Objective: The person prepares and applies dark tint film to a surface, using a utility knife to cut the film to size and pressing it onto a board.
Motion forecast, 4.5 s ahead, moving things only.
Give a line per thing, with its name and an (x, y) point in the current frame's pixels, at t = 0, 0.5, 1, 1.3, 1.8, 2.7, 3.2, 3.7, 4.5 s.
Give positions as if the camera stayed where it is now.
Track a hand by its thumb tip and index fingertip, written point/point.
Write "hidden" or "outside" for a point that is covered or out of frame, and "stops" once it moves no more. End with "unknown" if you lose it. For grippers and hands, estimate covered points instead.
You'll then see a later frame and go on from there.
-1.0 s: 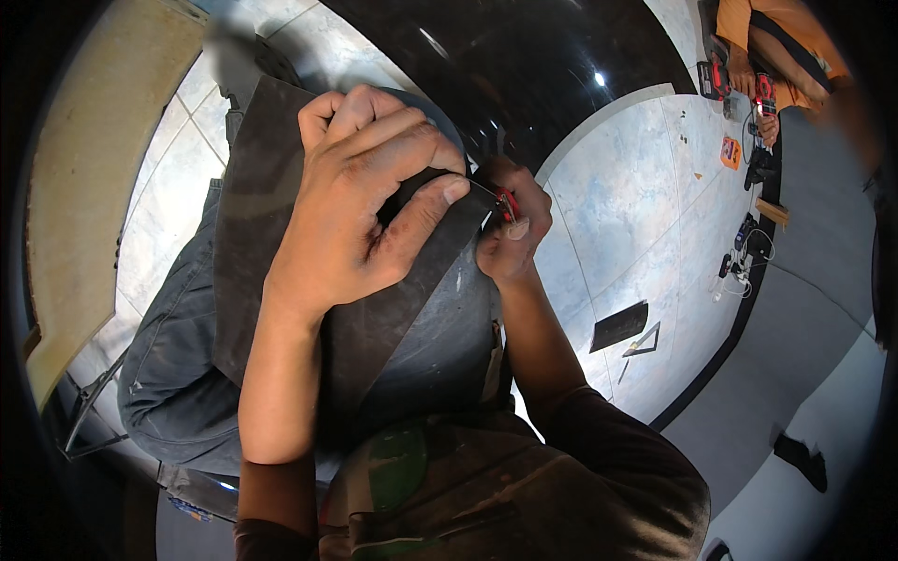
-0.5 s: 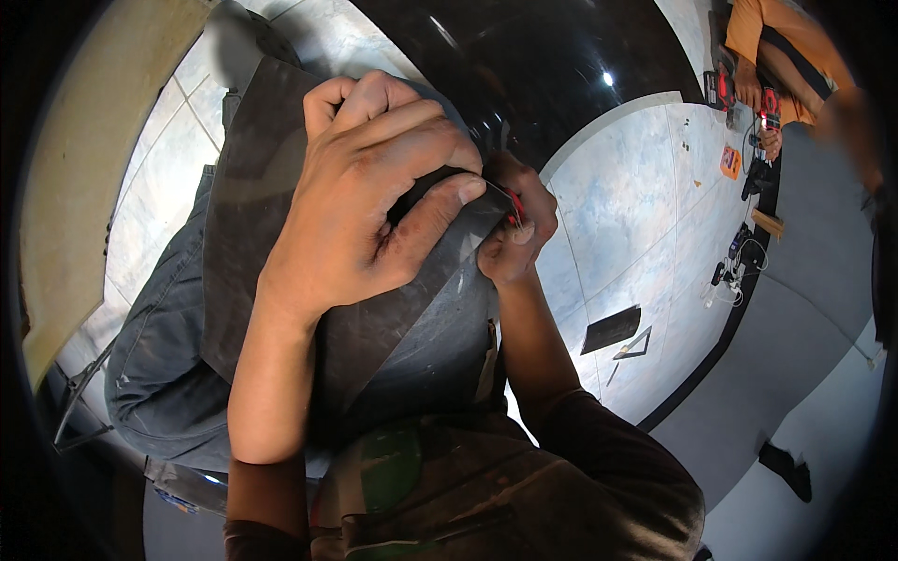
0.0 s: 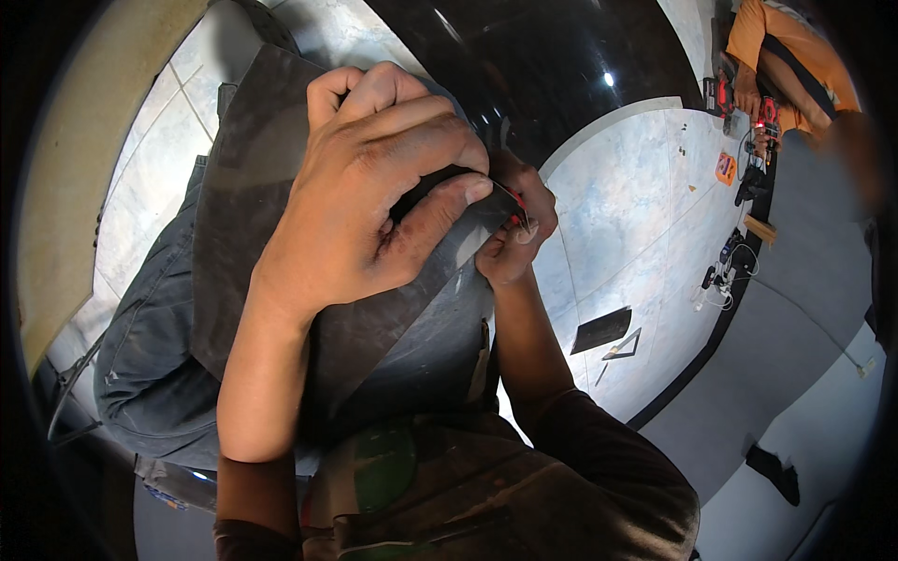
dark tint film piece: (340, 320) (342, 319) (335, 320) (333, 319) (330, 320) (331, 318) (332, 315) (296, 354) (235, 287)
red utility knife: (518, 212) (521, 217) (521, 212) (523, 219) (522, 222) (525, 218) (542, 190) (582, 161) (513, 210)
left hand: (463, 194)/(456, 173) (460, 197)/(454, 180) (466, 200)/(456, 182) (467, 202)/(460, 184) (469, 200)/(463, 183) (467, 200)/(461, 182) (460, 187)/(454, 172) (356, 86)/(331, 76) (79, 244)/(94, 244)
right hand: (529, 220)/(478, 162) (535, 224)/(485, 169) (534, 223)/(482, 164) (533, 230)/(483, 170) (530, 234)/(483, 173) (531, 225)/(478, 167) (572, 209)/(513, 152) (451, 116)/(460, 116) (422, 258)/(412, 214)

